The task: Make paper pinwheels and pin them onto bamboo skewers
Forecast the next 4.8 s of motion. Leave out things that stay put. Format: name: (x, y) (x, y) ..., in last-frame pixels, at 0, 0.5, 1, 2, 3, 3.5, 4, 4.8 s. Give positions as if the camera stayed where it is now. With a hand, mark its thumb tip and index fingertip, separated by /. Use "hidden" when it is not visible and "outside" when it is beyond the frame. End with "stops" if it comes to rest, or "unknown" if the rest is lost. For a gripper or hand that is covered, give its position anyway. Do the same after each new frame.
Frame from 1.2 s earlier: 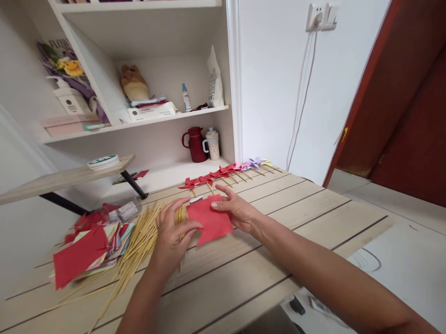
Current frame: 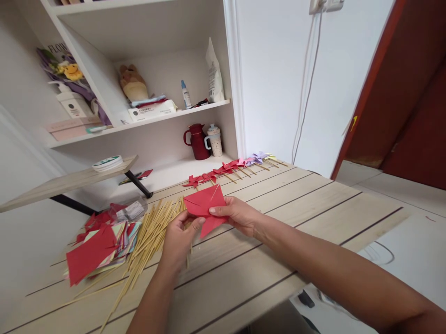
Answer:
red paper square folded into a pinwheel: (206, 209) (205, 213) (208, 212) (207, 216) (204, 216) (193, 213) (194, 213) (196, 212)
left hand: (205, 216)/(203, 208) (206, 217)/(203, 209) (210, 219)/(205, 212) (208, 217)/(206, 214) (205, 215)/(203, 215) (195, 212)/(195, 214) (196, 213)/(198, 214) (200, 213)/(201, 213)
right hand: (208, 212)/(205, 209) (207, 219)/(202, 211) (205, 212)/(204, 212) (205, 207)/(203, 213) (205, 206)/(207, 212) (208, 218)/(206, 214) (205, 221)/(204, 218) (203, 219)/(209, 218)

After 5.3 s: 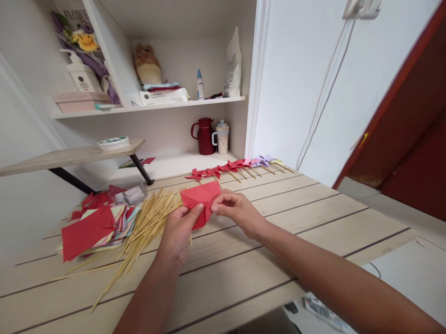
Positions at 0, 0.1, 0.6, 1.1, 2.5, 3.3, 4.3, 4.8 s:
red paper square folded into a pinwheel: (201, 202) (202, 203) (203, 201) (204, 203) (205, 204) (215, 209) (215, 201) (213, 202)
left hand: (207, 204)/(205, 204) (207, 204)/(206, 205) (208, 204)/(206, 205) (209, 206)/(207, 206) (210, 207)/(207, 208) (212, 212)/(214, 217) (214, 206)/(209, 198) (214, 205)/(209, 198)
right hand: (209, 209)/(213, 211) (210, 207)/(215, 211) (209, 212)/(210, 210) (210, 211)/(218, 213) (210, 207)/(217, 208) (213, 214)/(213, 213) (216, 200)/(214, 199) (214, 204)/(212, 201)

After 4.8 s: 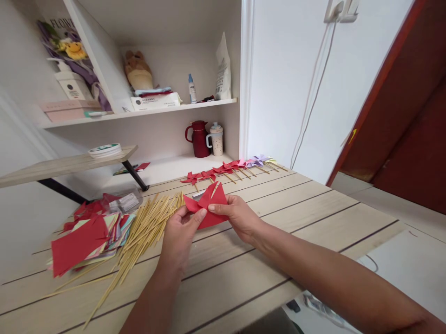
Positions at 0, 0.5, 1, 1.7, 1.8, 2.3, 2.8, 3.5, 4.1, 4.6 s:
red paper square folded into a pinwheel: (207, 206) (207, 206) (206, 207) (196, 210) (196, 210) (196, 210) (197, 211) (198, 211) stops
left hand: (208, 209)/(203, 202) (207, 208)/(202, 204) (207, 208)/(203, 204) (196, 208)/(194, 209) (196, 209)/(194, 210) (195, 209)/(195, 209) (201, 210)/(199, 210) stops
right hand: (208, 208)/(206, 205) (206, 210)/(204, 206) (207, 208)/(206, 206) (209, 204)/(208, 197) (210, 205)/(207, 205) (210, 219)/(204, 210) (207, 223)/(205, 216) (205, 215)/(209, 216) (205, 213)/(213, 214) (206, 214)/(213, 217)

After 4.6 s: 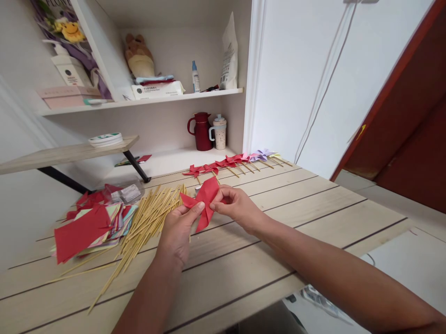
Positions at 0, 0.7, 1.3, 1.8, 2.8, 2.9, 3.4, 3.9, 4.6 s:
red paper square folded into a pinwheel: (203, 203) (202, 200) (211, 200) (210, 199) (210, 196) (210, 196) (209, 197) (209, 197) (201, 197)
left hand: (208, 202)/(205, 202) (202, 200)/(200, 199) (209, 204)/(206, 200) (203, 197)/(207, 199) (211, 201)/(209, 201) (210, 201)/(208, 200) (208, 201)/(203, 199) (207, 200)/(204, 200) (199, 199)/(198, 201)
right hand: (209, 206)/(216, 209) (216, 191)/(220, 170) (211, 205)/(211, 203) (211, 200)/(213, 202) (208, 199)/(213, 203) (208, 199)/(211, 201) (209, 200)/(208, 198) (208, 199)/(209, 200) (213, 193)/(215, 191)

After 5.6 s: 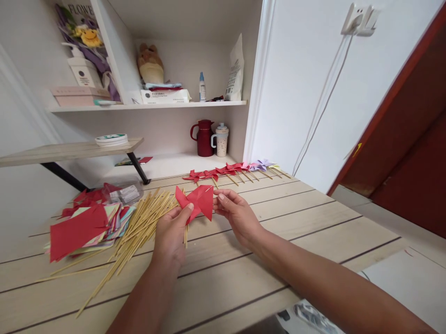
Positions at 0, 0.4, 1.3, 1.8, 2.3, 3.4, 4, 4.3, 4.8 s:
right hand: (218, 194)/(216, 194) (210, 203)/(212, 198) (210, 204)/(209, 201) (213, 207)/(213, 208) (207, 211)/(203, 205) (206, 209)/(209, 207) (206, 210)/(208, 203) (206, 209)/(211, 206) (209, 207)/(214, 198)

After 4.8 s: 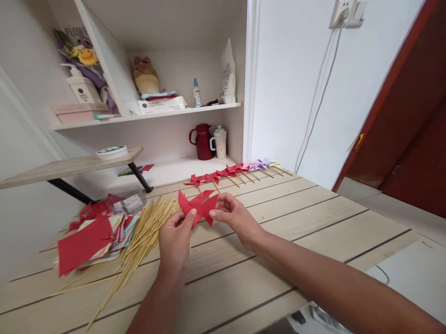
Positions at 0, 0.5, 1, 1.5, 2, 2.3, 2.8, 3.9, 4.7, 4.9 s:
red paper square folded into a pinwheel: (199, 208) (200, 208) (200, 209) (203, 210) (202, 210) (202, 210) (203, 210) (205, 211) (208, 211) (209, 211)
left hand: (198, 210)/(197, 211) (202, 210)/(200, 208) (202, 210)/(202, 208) (203, 210)/(202, 207) (203, 211)/(202, 208) (204, 210)/(203, 209) (205, 212)/(204, 209) (208, 213)/(207, 211) (209, 213)/(209, 212) (210, 214)/(210, 216)
right hand: (209, 213)/(215, 203) (213, 209)/(212, 209) (210, 210)/(206, 208) (211, 209)/(210, 208) (210, 208)/(211, 213) (207, 213)/(210, 207) (209, 212)/(207, 209) (209, 213)/(208, 213) (210, 210)/(212, 217) (210, 212)/(213, 213)

